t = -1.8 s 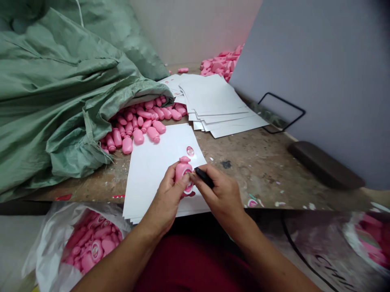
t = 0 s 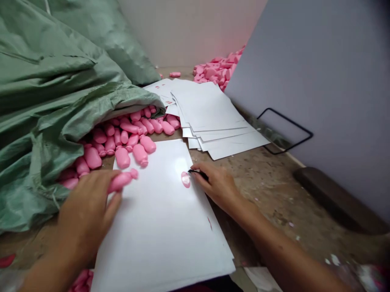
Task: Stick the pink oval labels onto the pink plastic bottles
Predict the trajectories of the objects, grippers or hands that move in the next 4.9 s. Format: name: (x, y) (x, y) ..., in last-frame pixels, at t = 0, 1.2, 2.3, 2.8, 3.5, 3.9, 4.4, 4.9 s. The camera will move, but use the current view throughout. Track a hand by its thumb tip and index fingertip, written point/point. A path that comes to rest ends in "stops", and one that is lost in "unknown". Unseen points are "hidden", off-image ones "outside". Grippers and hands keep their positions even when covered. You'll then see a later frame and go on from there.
black tweezers: (199, 173) (195, 174) (197, 173) (198, 172) (223, 186) (212, 248) (201, 263) (199, 257)
pink plastic bottle: (121, 180) (182, 190) (181, 189) (181, 188) (166, 178) outside outside outside
pink oval label: (186, 179) (186, 179) (186, 179) (186, 178) (205, 200) (187, 276) (169, 291) (171, 284)
left hand: (122, 189)/(127, 177) (175, 196)/(181, 198) (176, 196)/(190, 188) (176, 196)/(191, 192) (176, 182)/(169, 178) (163, 237)/(169, 222) (145, 238)/(175, 229) (150, 252)/(173, 228)
right hand: (196, 173)/(190, 171) (193, 171)/(191, 173) (195, 172)/(192, 173) (194, 171)/(191, 172) (206, 193)/(209, 191) (188, 256)/(193, 235) (176, 268)/(181, 255) (176, 263)/(181, 253)

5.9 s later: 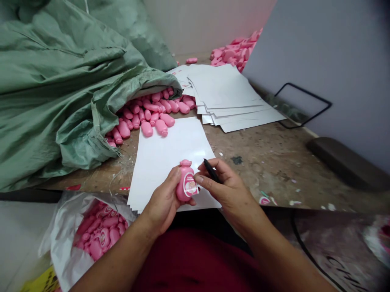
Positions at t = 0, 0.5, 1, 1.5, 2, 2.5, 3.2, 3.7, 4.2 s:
black tweezers: (211, 171) (210, 171) (211, 171) (211, 171) (217, 178) (231, 178) (222, 170) (220, 168) (217, 146)
pink plastic bottle: (186, 182) (186, 182) (187, 183) (186, 183) (185, 183) (190, 186) (115, 215) hidden hidden
left hand: (180, 167)/(190, 165) (180, 167)/(190, 165) (180, 169)/(192, 168) (184, 169)/(193, 166) (196, 183)/(192, 171) (205, 211)/(196, 173) (125, 227)/(134, 206) (141, 129)/(146, 128) unknown
right hand: (193, 175)/(200, 172) (192, 175)/(199, 172) (193, 176)/(200, 174) (194, 176)/(201, 175) (201, 179)/(199, 176) (210, 180)/(212, 178) (202, 174)/(209, 172) (207, 164)/(208, 166) (209, 146)/(206, 147)

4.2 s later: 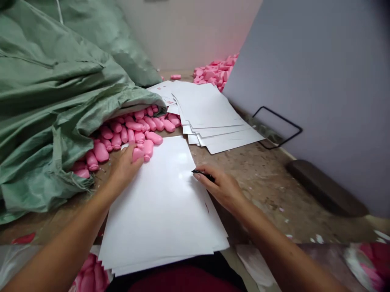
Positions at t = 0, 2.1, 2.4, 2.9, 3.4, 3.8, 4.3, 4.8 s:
black tweezers: (204, 174) (254, 139) (224, 190) (196, 217) (196, 217) (197, 216) (197, 219) (199, 218)
pink plastic bottle: hidden (134, 222) (158, 203) (164, 201) (166, 202) (164, 201) (163, 202) (171, 223)
pink oval label: hidden (182, 225) (182, 225) (182, 225) (182, 225) (182, 225) (181, 226) (176, 232)
white label backing sheet: (165, 199) (216, 121) (214, 118) stops
right hand: (196, 175)/(192, 174) (250, 132)/(248, 131) (216, 192)/(213, 182) (191, 216)/(191, 217) (190, 216)/(191, 218) (188, 215)/(188, 216) (183, 216)/(191, 221) (178, 221)/(186, 222)

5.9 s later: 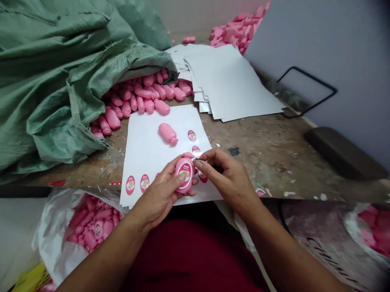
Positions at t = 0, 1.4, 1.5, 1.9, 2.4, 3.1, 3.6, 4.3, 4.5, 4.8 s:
black tweezers: (214, 166) (187, 173) (187, 174) (188, 173) (194, 173) (201, 167) (201, 166) (195, 165) (189, 172) (191, 171)
pink plastic bottle: (168, 134) (159, 153) (158, 153) (160, 154) (160, 154) (171, 171) (173, 171) hidden hidden hidden
pink plastic bottle: (112, 118) (112, 118) (112, 118) (112, 118) (112, 118) (112, 118) (112, 118) (112, 118) (121, 125) (136, 135)
left hand: (189, 172)/(190, 156) (169, 154)/(167, 152) (165, 150)/(165, 150) (165, 147)/(166, 146) (164, 146)/(166, 145) (162, 147)/(183, 156) (178, 167)/(181, 157) (104, 161)/(112, 149) (119, 118)/(120, 114) (120, 114)/(122, 116)
right hand: (195, 163)/(198, 166) (184, 172)/(181, 173) (183, 172)/(181, 174) (182, 172)/(180, 174) (177, 171)/(186, 177) (179, 165)/(186, 173) (180, 165)/(186, 172) (179, 163)/(181, 169) (175, 171)/(177, 174) (180, 169)/(182, 173)

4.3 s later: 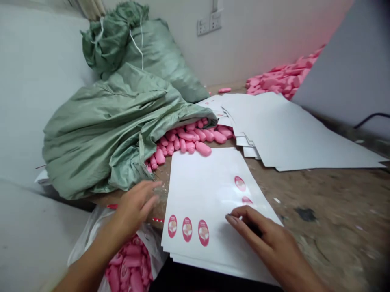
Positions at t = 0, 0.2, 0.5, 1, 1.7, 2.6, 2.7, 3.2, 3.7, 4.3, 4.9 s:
black tweezers: (250, 225) (241, 231) (244, 231) (242, 231) (234, 231) (253, 227) (257, 223) (258, 228) (259, 229) (270, 230) (238, 230)
pink plastic bottle: (160, 157) (167, 163) (180, 176) (216, 209) (202, 198) (200, 198) (201, 199) (220, 224) (221, 225) (134, 245) hidden
pink plastic bottle: (153, 162) (153, 162) (153, 162) (153, 162) (153, 162) (153, 162) (153, 162) (153, 162) (153, 162) (153, 162) (159, 157)
pink oval label: (204, 233) (204, 233) (204, 233) (204, 233) (204, 233) (222, 230) (229, 229) (225, 232) (225, 233) hidden hidden
left hand: (156, 198)/(162, 186) (168, 159)/(170, 156) (168, 155)/(169, 156) (214, 216)/(212, 208) (204, 193)/(206, 190) (203, 193)/(203, 190) (206, 195)/(205, 191) (205, 199)/(227, 205) (222, 215)/(227, 206) (139, 243)/(143, 213) (160, 158)/(161, 159)
right hand: (229, 218)/(229, 224) (223, 225)/(223, 229) (229, 224)/(230, 229) (231, 225)/(224, 223) (227, 225)/(228, 229) (225, 221)/(238, 230) (232, 219)/(244, 227) (232, 221)/(236, 229) (232, 222)/(236, 230) (241, 217)/(245, 224) (225, 222)/(225, 226)

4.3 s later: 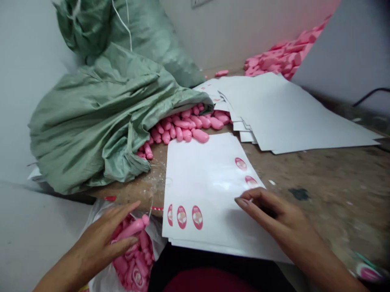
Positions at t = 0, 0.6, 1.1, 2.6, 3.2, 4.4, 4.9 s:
black tweezers: (263, 208) (232, 209) (226, 211) (248, 206) (249, 203) (235, 214) (233, 210)
pink plastic bottle: (148, 151) (153, 145) (194, 181) (211, 202) (213, 202) hidden hidden
pink oval label: (197, 217) (197, 217) (197, 217) (216, 211) (217, 208) hidden hidden
white sheet with pink labels: (210, 187) (212, 183) (215, 182) (215, 182) (215, 182) (230, 188) (227, 182)
left hand: (136, 228)/(139, 201) (154, 146)/(155, 147) (198, 176)/(198, 173) (202, 181)/(218, 183) (212, 192)/(219, 185) (154, 138)/(155, 136) (181, 157)/(176, 143)
right hand: (236, 198)/(239, 204) (219, 203)/(220, 207) (218, 206)/(217, 209) (219, 199)/(223, 207) (221, 197)/(226, 206) (219, 208)/(219, 208) (222, 205)/(222, 207)

